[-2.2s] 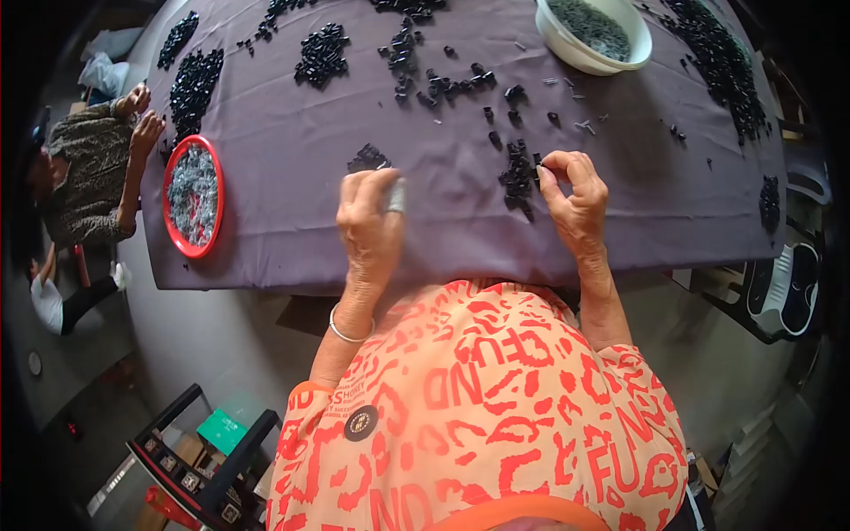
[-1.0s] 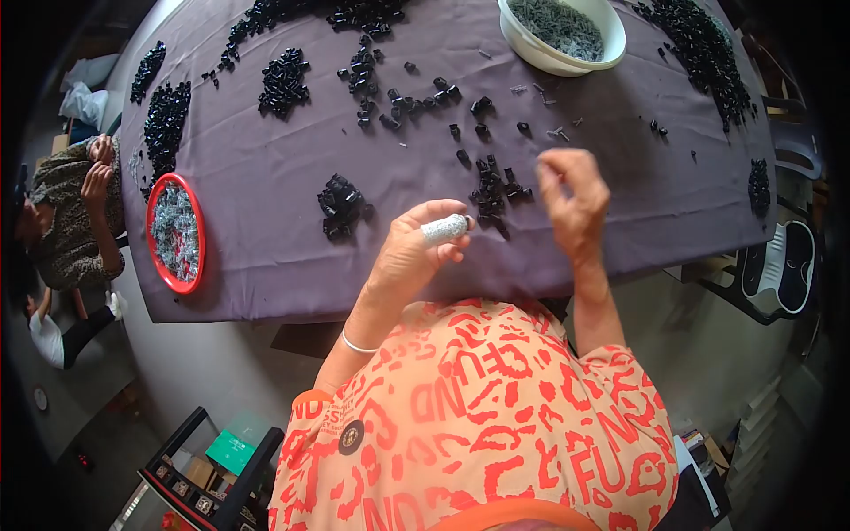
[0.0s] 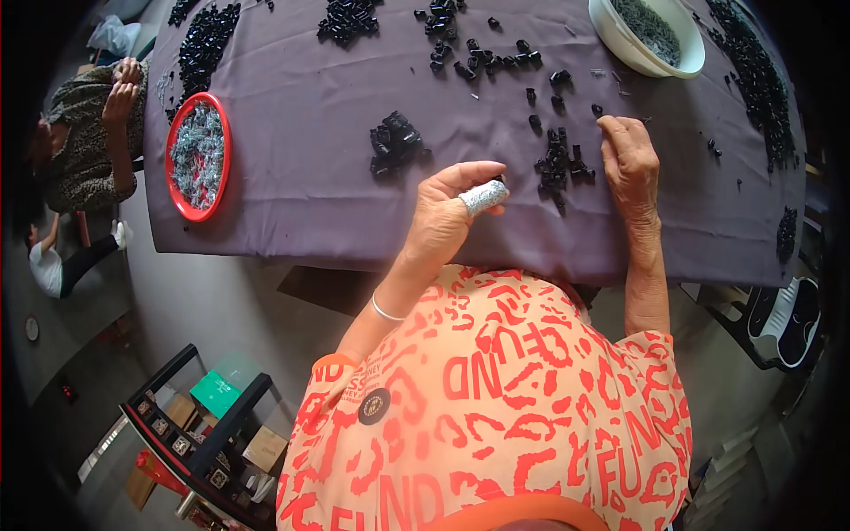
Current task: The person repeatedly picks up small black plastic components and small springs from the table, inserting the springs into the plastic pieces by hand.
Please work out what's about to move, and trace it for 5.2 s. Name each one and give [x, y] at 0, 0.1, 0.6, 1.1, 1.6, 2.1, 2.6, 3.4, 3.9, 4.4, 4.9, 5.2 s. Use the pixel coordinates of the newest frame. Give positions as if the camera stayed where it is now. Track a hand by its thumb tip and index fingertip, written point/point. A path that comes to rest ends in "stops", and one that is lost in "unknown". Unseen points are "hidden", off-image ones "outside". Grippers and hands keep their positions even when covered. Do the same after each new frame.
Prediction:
small black plastic piece: [501, 179] [500, 180] [499, 183] [506, 174] [506, 186] [499, 189] [502, 187] [491, 174] [492, 176] [504, 192] [507, 201] [508, 201]
small black plastic piece: [535, 123] [535, 123] [535, 123] [535, 123] [535, 123] [535, 123] [535, 123] [539, 144] [541, 175] [540, 193] [526, 201] [521, 202]
small metal spring: hidden hidden [600, 140] [553, 173] [511, 185] [502, 191] [505, 188] [501, 173] [500, 175] [515, 194] [514, 201] hidden
left hand: [494, 190]/[497, 165] [492, 188]/[496, 168] [491, 189]/[494, 176] [490, 179]/[495, 168] [496, 192]/[495, 170] [489, 201]/[491, 181] [494, 196]/[495, 179] [487, 181]/[483, 168] [486, 182]/[482, 168] [497, 201]/[494, 182] [502, 210]/[497, 187] [502, 211]/[497, 190]
right hand: [607, 134]/[604, 119] [606, 134]/[605, 121] [607, 142]/[611, 136] [563, 174]/[563, 163] [514, 191]/[520, 184] [509, 197]/[512, 190] [511, 194]/[511, 186] [537, 151]/[535, 128] [542, 179]/[536, 161] [544, 198]/[545, 183] [526, 212]/[533, 198] [523, 213]/[529, 202]

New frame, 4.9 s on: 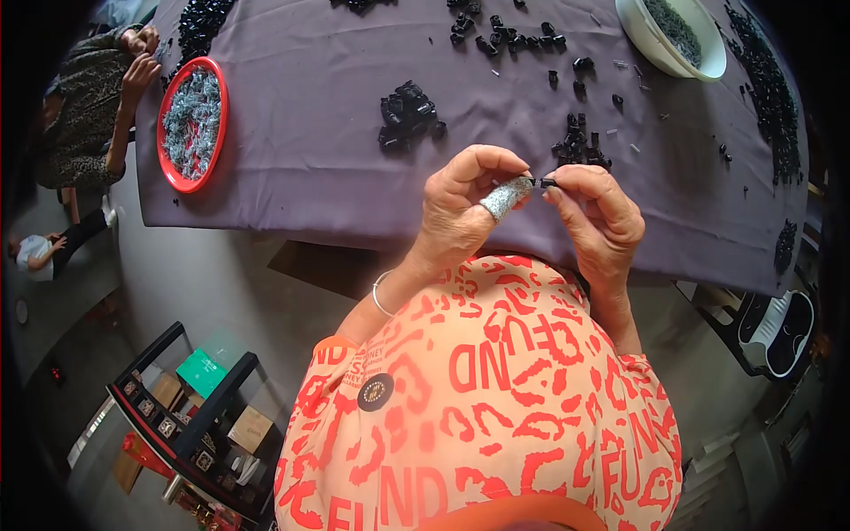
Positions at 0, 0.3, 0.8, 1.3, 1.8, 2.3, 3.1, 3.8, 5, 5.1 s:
small black plastic piece: [530, 181] [531, 182] [530, 185] [525, 187] [526, 164] hidden hidden hidden hidden hidden
small black plastic piece: [547, 183] [542, 184] [539, 185] [531, 187] [530, 164] hidden hidden hidden hidden hidden
left hand: [523, 190]/[520, 165] [523, 192]/[521, 168] [519, 194]/[518, 173] [514, 200]/[515, 181] [513, 170]/[521, 156] [511, 169]/[510, 155] [495, 172]/[495, 163] [502, 158]/[506, 150] [528, 170]/[535, 170] [520, 168]/[531, 167]
right hand: [548, 195]/[558, 180] [544, 195]/[553, 184] [542, 197]/[551, 186] [533, 201]/[541, 190] [534, 171]/[536, 147] [529, 172]/[521, 141] [469, 173]/[465, 121] [620, 149]/[622, 144] [621, 139]/[626, 129] [615, 132]/[618, 126]

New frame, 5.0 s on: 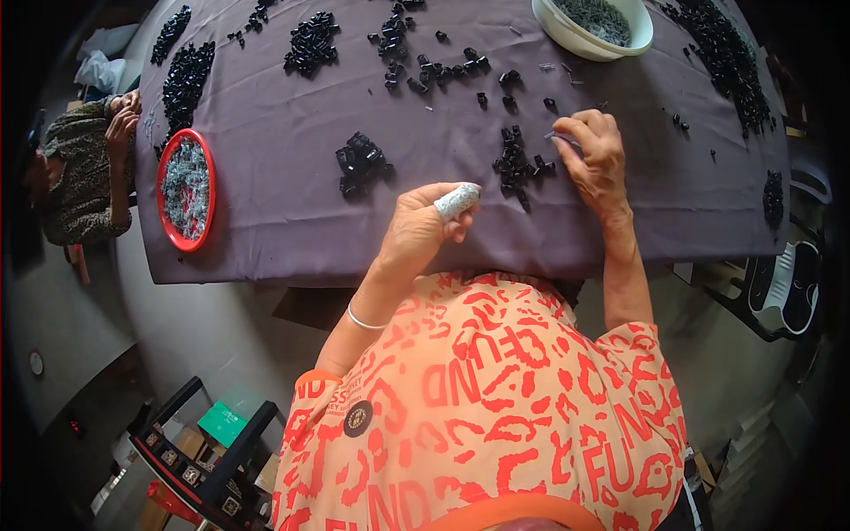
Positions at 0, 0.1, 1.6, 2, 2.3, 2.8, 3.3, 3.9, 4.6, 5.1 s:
small black plastic piece: [477, 194] [472, 192] [456, 187] [445, 172] [442, 174] [443, 182] [446, 187] [446, 195] [455, 191] [451, 188]
small black plastic piece: [510, 102] [510, 102] [510, 102] [510, 102] [506, 102] [489, 153] [481, 180] [456, 193] [462, 188] [458, 186]
small metal spring: [550, 135] hidden [457, 186] [449, 173] [447, 174] [450, 182] [453, 185] hidden hidden hidden
left hand: [466, 192]/[477, 190] [458, 191]/[472, 188] [446, 188]/[458, 184] [426, 176]/[441, 170] [425, 178]/[442, 172] [425, 189]/[440, 181] [429, 192]/[446, 185] [433, 198]/[445, 191] [446, 203]/[456, 184] [443, 201]/[453, 183]
right hand: [558, 139]/[558, 128] [551, 134]/[552, 128] [465, 190]/[467, 182] [513, 114]/[516, 101] [504, 106]/[506, 95] [491, 156]/[485, 139] [480, 187]/[478, 174] [463, 202]/[460, 188] [466, 194]/[465, 185] [464, 189]/[462, 179]

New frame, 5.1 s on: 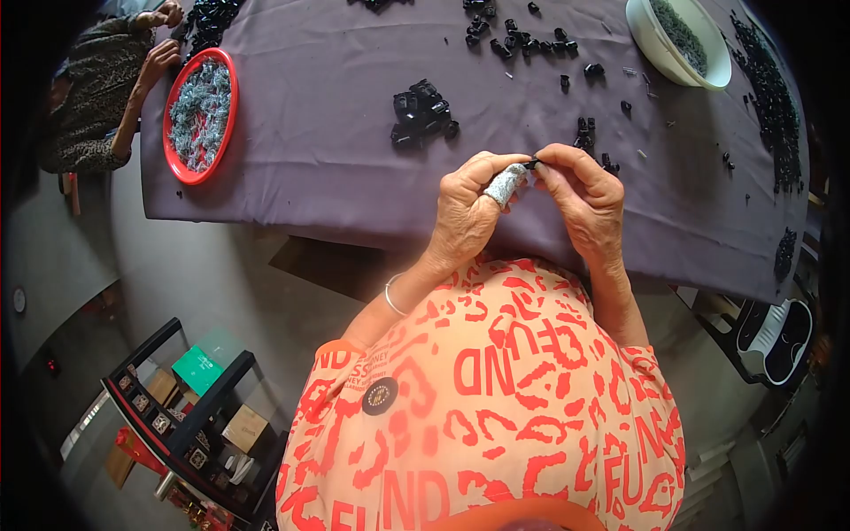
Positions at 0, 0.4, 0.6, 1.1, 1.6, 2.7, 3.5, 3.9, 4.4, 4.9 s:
small black plastic piece: [626, 108] [626, 108] [626, 108] [626, 108] [626, 108] [626, 108] [626, 108] [606, 114] [574, 125] [563, 191]
small metal spring: [641, 154] [641, 154] [641, 154] [641, 154] [641, 154] [641, 154] [654, 158] [659, 156] [654, 154] [570, 197]
left hand: [515, 176]/[530, 159] [513, 177]/[522, 156] [514, 171]/[525, 153] [507, 162]/[518, 154] [518, 160]/[519, 157] [511, 171]/[514, 158] [562, 106]/[566, 90] [626, 110]/[624, 99] [563, 116]/[566, 113] [549, 190]/[557, 181]
right hand: [540, 168]/[540, 157] [540, 169]/[539, 155] [536, 169]/[534, 154] [522, 165]/[520, 139] [528, 164]/[522, 139] [528, 153]/[532, 129] [653, 159]/[663, 156] [658, 161]/[667, 156] [651, 160]/[659, 154] [578, 200]/[585, 194]

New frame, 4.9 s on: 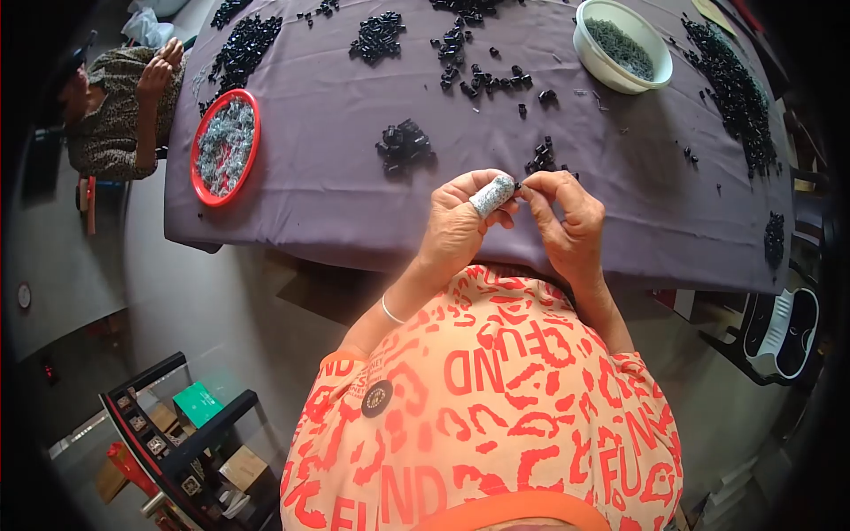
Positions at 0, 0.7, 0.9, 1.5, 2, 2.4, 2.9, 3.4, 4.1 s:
small black plastic piece: [515, 187] [498, 197] [498, 173] [501, 163] [509, 163] [508, 165] [504, 168] [511, 167] hidden
small black plastic piece: [547, 97] [547, 97] [547, 97] [552, 126] [547, 162] [535, 167] [516, 171] [517, 168] hidden
small metal spring: [519, 190] [500, 198] [506, 173] [508, 162] [517, 161] [515, 162] hidden hidden hidden
left hand: [501, 186]/[509, 180] [488, 196]/[493, 192] [486, 173]/[492, 168] [491, 165]/[495, 159] [491, 160]/[502, 157] [492, 163]/[501, 159] [489, 164]/[496, 160] [500, 168]/[506, 166] [495, 168]/[502, 167]
right hand: [528, 192]/[531, 184] [504, 203]/[507, 201] [533, 155]/[532, 140] [551, 128]/[555, 116] [541, 167]/[550, 145] [533, 178]/[539, 159] [519, 182]/[521, 164] [518, 175]/[520, 163] [509, 174]/[506, 148]

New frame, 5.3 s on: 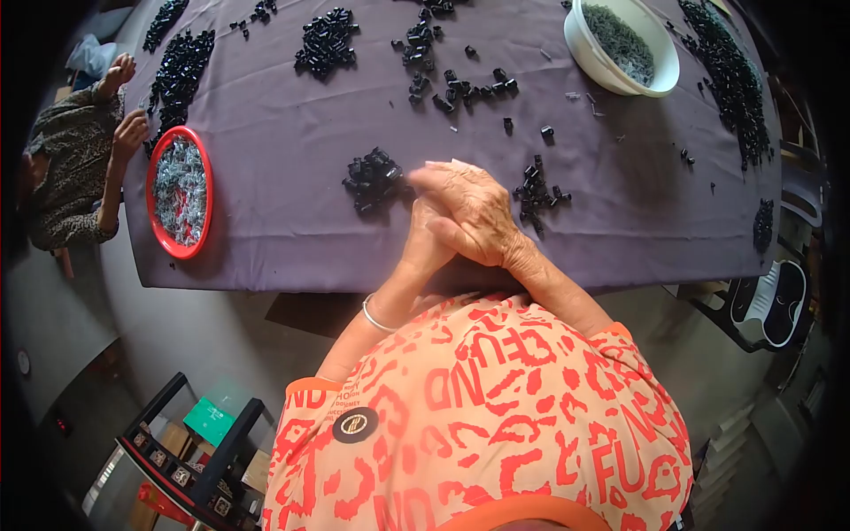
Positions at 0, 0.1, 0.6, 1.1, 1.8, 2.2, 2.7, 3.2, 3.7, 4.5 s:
small black plastic piece: [547, 134] [547, 134] [547, 134] [547, 134] [512, 152] [489, 164] [477, 160] [500, 179] [523, 199] [516, 230]
small metal spring: hidden hidden [575, 97] [577, 145] [578, 149] hidden hidden hidden [536, 199] [521, 235]
left hand: [472, 203]/[467, 192] [476, 212]/[469, 192] [367, 185]/[366, 172] [532, 147]/[529, 127] [522, 146]/[528, 133] [481, 168]/[483, 154] [476, 169]/[477, 151] [488, 196]/[490, 179] [515, 207]/[520, 197] [507, 233]/[512, 231]
right hand: [424, 219]/[417, 174] [429, 219]/[423, 178] [584, 117]/[587, 101] [579, 149]/[584, 141] [578, 151]/[583, 147] [569, 154]/[573, 144] [540, 161]/[544, 154] [548, 168]/[545, 161] [541, 200]/[547, 189] [526, 235]/[526, 228]

